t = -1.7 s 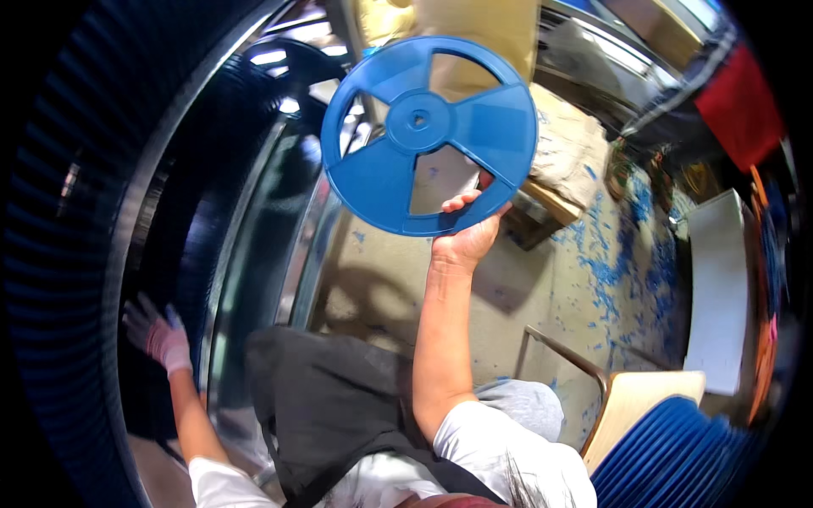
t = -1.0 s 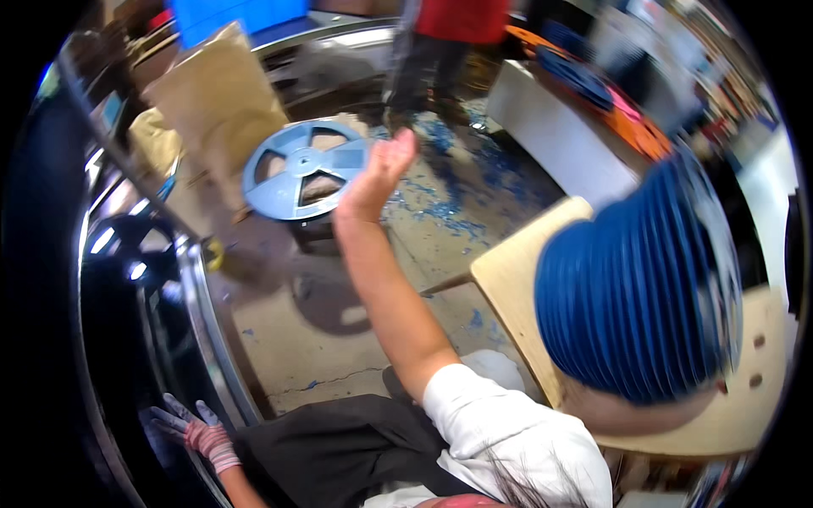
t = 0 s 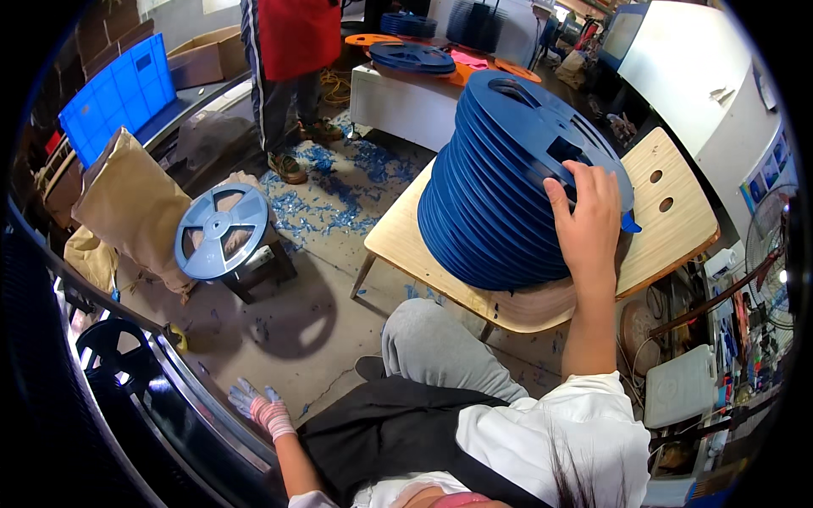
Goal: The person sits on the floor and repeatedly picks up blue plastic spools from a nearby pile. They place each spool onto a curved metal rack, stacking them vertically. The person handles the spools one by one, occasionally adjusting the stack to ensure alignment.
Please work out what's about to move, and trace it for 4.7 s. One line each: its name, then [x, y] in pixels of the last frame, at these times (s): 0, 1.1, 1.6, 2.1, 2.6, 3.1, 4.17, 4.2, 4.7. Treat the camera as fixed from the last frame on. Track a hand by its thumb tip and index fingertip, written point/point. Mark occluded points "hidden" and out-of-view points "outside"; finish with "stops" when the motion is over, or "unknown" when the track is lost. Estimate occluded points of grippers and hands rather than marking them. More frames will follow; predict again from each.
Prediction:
blue plastic spool: [546, 133] [240, 339] [246, 351] [248, 358] [268, 350] stops
right hand: [552, 178]/[573, 166] [244, 302]/[252, 329] [260, 298]/[269, 325] [256, 310]/[264, 334] [262, 310]/[271, 330] [261, 301]/[269, 325] [264, 305]/[272, 329] stops

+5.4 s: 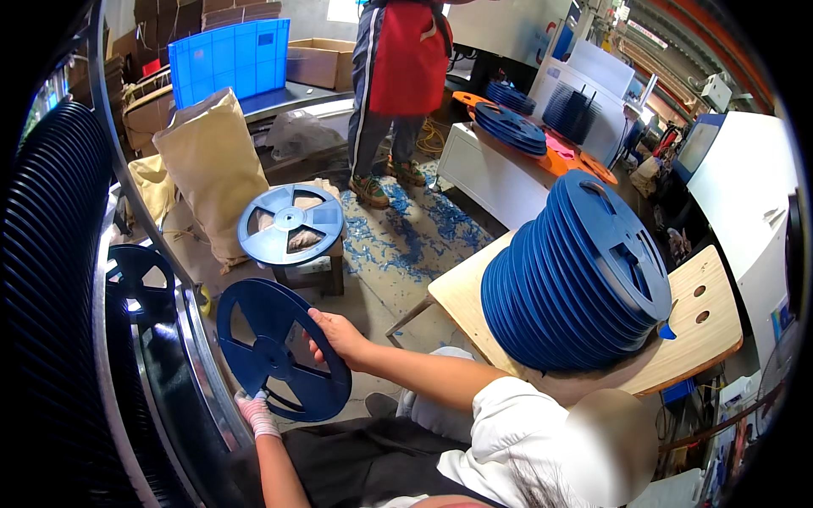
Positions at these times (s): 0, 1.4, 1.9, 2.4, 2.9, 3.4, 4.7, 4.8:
blue plastic spool: [280, 352] [282, 354] [284, 356] [284, 355] [286, 351] [283, 353] [287, 347] [287, 320]
left hand: [262, 391]/[245, 386] [265, 391]/[250, 385] [265, 391]/[251, 386] [267, 390]/[253, 385] [267, 388]/[252, 382] [266, 390]/[252, 384] [258, 387]/[247, 381] [229, 388]/[227, 382]
right hand: [312, 310]/[307, 335] [316, 312]/[310, 336] [314, 312]/[309, 337] [317, 309]/[312, 333] [317, 307]/[312, 331] [316, 311]/[310, 335] [322, 297]/[315, 323] [338, 276]/[323, 300]

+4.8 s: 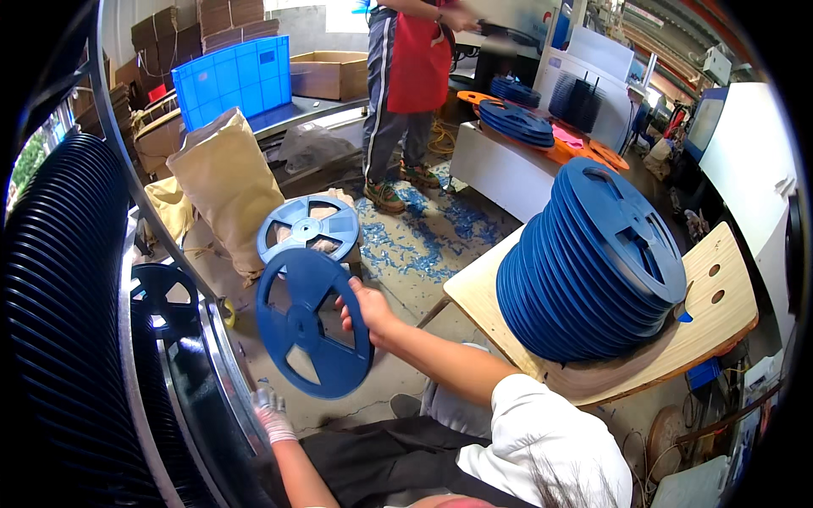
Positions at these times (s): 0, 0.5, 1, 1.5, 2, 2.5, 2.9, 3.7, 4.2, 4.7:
blue plastic spool: [310, 324] [348, 252] [368, 232] [379, 225] [366, 232] [295, 319] [249, 342] [239, 402] [243, 409] [250, 463]
left hand: [257, 394]/[255, 388] [234, 412]/[246, 405] [236, 414]/[243, 400] [235, 415]/[246, 404] [237, 413]/[246, 400] [250, 400]/[242, 391] [247, 483]/[228, 477] outside outside outside
right hand: [356, 278]/[344, 303] [428, 239]/[398, 250] [444, 235]/[423, 242] [453, 241]/[429, 242] [444, 242]/[420, 245] [352, 264]/[336, 289] [304, 280]/[290, 301] [277, 325]/[266, 348] [272, 331]/[266, 357] [263, 377]/[264, 406]

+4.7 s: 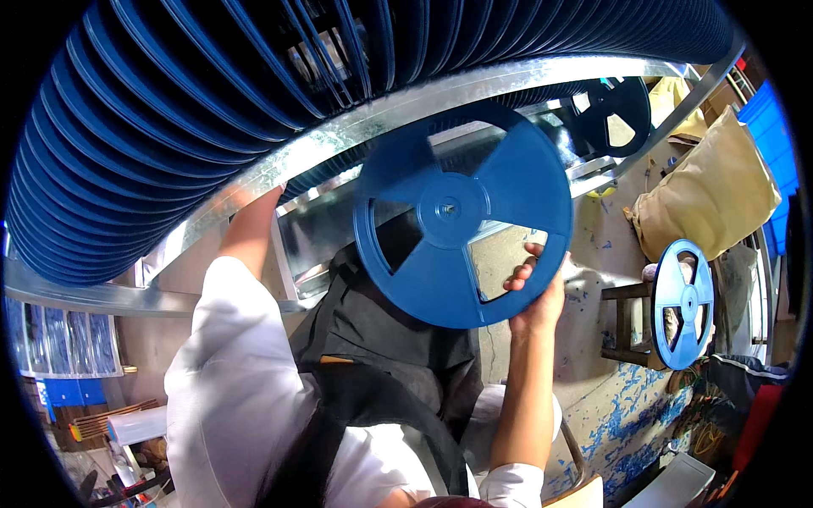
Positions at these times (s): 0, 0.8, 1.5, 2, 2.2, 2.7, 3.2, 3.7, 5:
blue plastic spool: [455, 212] [391, 199] hidden hidden hidden hidden hidden hidden hidden
left hand: [286, 146]/[274, 131] [257, 145]/[245, 133] [288, 168]/[274, 152] [279, 153]/[266, 138] [267, 146]/[254, 132] [296, 130]/[288, 109] [382, 97]/[389, 64] [418, 136]/[435, 110] [264, 181]/[240, 174]
right hand: [569, 251]/[530, 245] [428, 181]/[409, 193] [341, 202]/[354, 173] [448, 190]/[450, 182] [455, 188]/[456, 183] [472, 197]/[471, 193] [496, 201]/[486, 197] [515, 222]/[507, 217] [529, 227]/[520, 221]

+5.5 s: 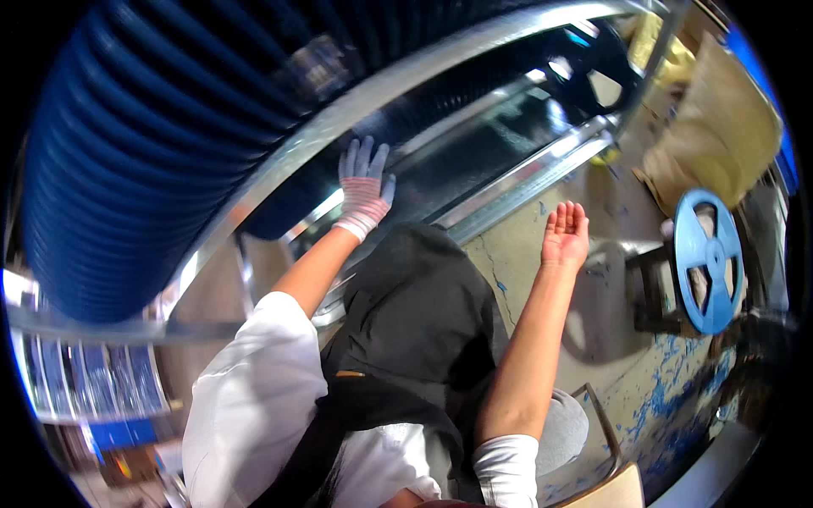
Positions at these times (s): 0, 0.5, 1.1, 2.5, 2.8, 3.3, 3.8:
left hand: [392, 179]/[388, 146] [461, 290]/[471, 256] [331, 359]/[344, 325] [327, 389]/[332, 371] [325, 387]/[324, 373] [332, 391]/[332, 378] [346, 370]/[348, 351]
right hand: [588, 218]/[577, 206] [542, 243]/[537, 237] [389, 269]/[394, 244] [271, 212]/[271, 210] [259, 211]/[263, 193] [274, 214]/[274, 212] [277, 266]/[278, 270]

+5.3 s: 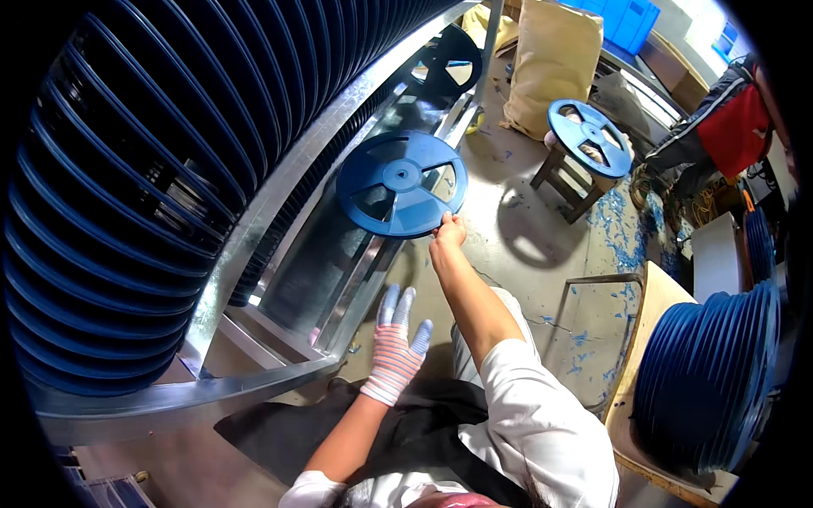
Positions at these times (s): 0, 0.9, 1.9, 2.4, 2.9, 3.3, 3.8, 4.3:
blue plastic spool: [401, 180] [384, 190] stops
blue plastic spool: [760, 375] [760, 375] [759, 383] [684, 136] [457, 189] [370, 216] [397, 212] [400, 208]
left hand: [428, 324]/[410, 290] [430, 303]/[424, 277] [394, 269]/[394, 261] [386, 279]/[380, 265] [346, 320]/[328, 302] [294, 275]/[250, 276] [264, 234]/[224, 253] [255, 242]/[221, 258]
right hand: [448, 209]/[446, 213] [473, 199]/[477, 206] [772, 343]/[770, 364] [758, 268]/[739, 240] [539, 226]/[525, 224] [461, 215]/[445, 216] [490, 203]/[461, 210] [484, 204]/[464, 205]

